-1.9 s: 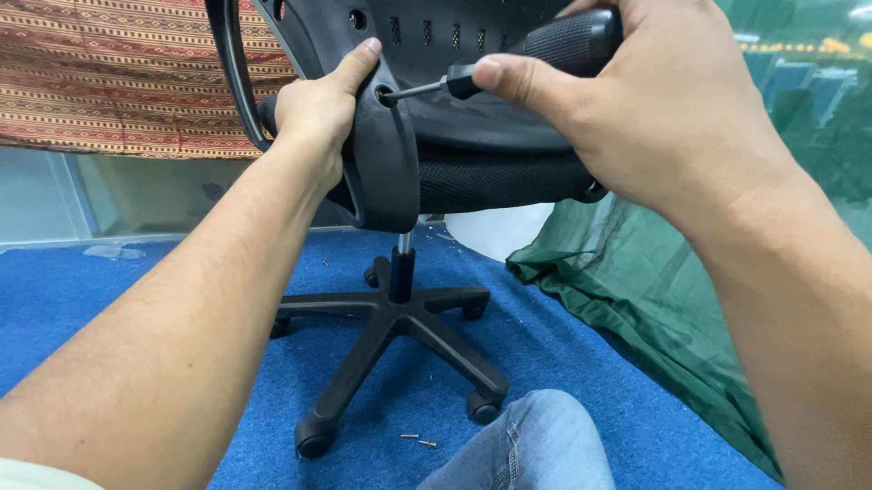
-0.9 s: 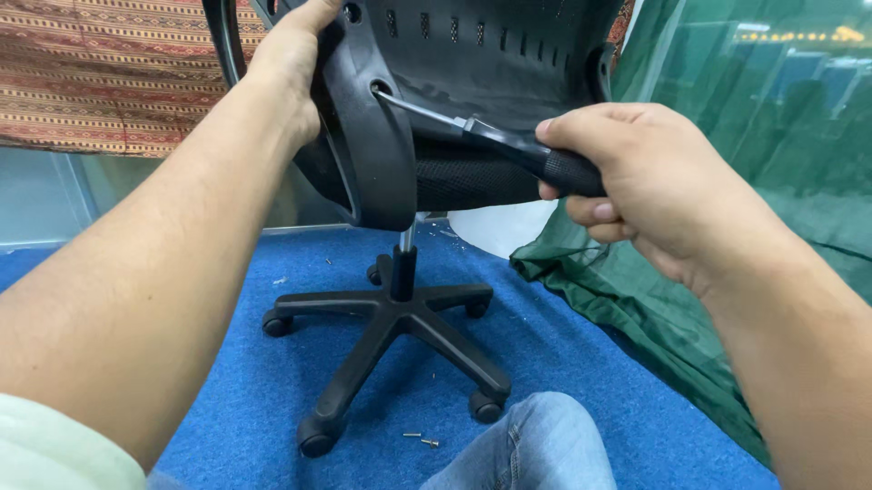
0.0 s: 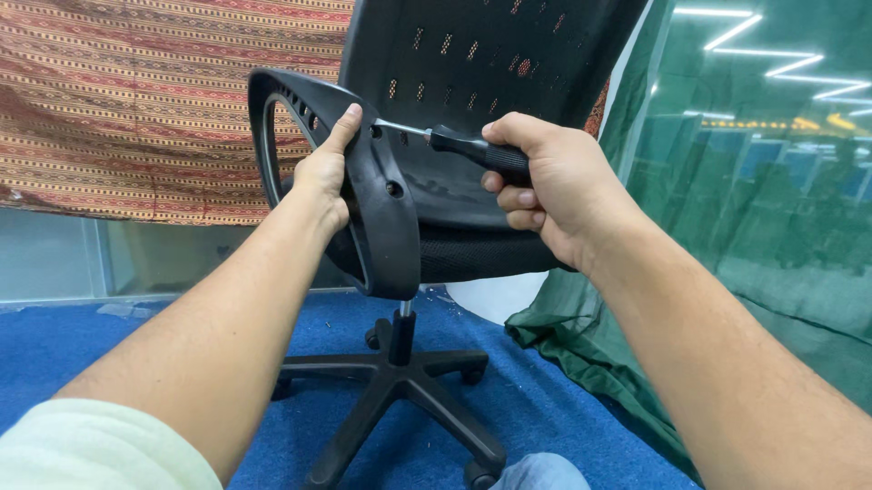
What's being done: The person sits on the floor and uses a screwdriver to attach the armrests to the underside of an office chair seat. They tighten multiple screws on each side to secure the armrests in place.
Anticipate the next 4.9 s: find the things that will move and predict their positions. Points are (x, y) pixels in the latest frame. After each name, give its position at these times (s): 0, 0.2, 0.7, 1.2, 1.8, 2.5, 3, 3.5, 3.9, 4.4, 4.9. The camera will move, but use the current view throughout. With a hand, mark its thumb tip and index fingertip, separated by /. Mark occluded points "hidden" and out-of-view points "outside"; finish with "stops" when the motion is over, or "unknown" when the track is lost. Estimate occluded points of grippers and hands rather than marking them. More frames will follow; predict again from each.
right hand: (495, 127)/(498, 152) (490, 134)/(491, 156) (487, 145)/(492, 166) (470, 140)/(474, 167) (461, 133)/(464, 136) (468, 165)/(475, 134) (503, 111)/(495, 143) (499, 143)/(501, 170) (468, 178)/(472, 143) (495, 112)/(486, 152) (469, 164)/(474, 122)

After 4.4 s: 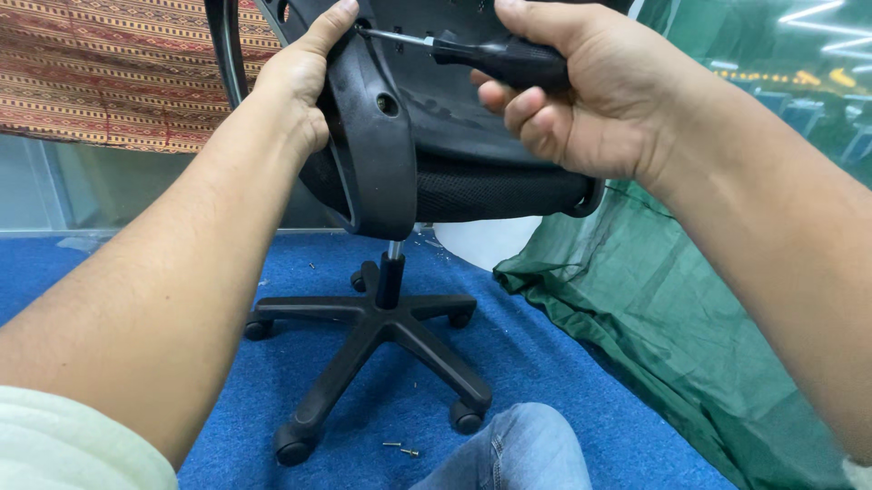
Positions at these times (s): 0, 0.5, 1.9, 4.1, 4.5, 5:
black-handled screwdriver: (471, 53) (463, 40) (454, 26) hidden (464, 9) (450, 19)
left hand: (352, 4)/(363, 26) outside/(362, 24) outside/(364, 25) outside/(373, 31) (345, 1)/(366, 31) (348, 13)/(366, 47)
right hand: (512, 1)/(496, 58) (476, 70)/(485, 16) (508, 16)/(503, 17) (535, 44)/(538, 42) outside/(487, 5) outside/(491, 6)

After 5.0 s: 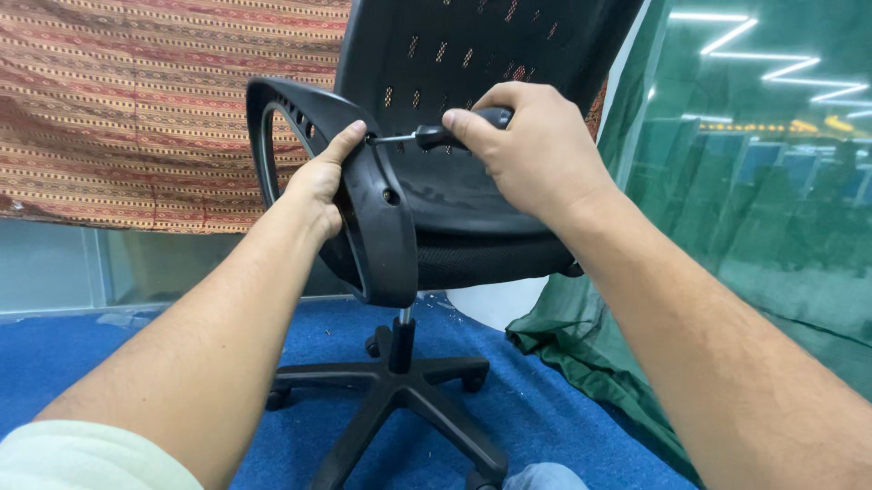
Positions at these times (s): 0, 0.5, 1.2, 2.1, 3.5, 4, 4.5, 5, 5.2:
black-handled screwdriver: (441, 135) (433, 131) (431, 143) (431, 138) (437, 147) (439, 151) (442, 157) (439, 143) (438, 142)
right hand: (450, 117)/(474, 122) (443, 99)/(472, 64) (427, 162)/(479, 64) (435, 104)/(498, 87) (429, 119)/(476, 122) (457, 178)/(450, 115) (451, 149)/(476, 117) (453, 105)/(478, 130) (452, 150)/(460, 120)

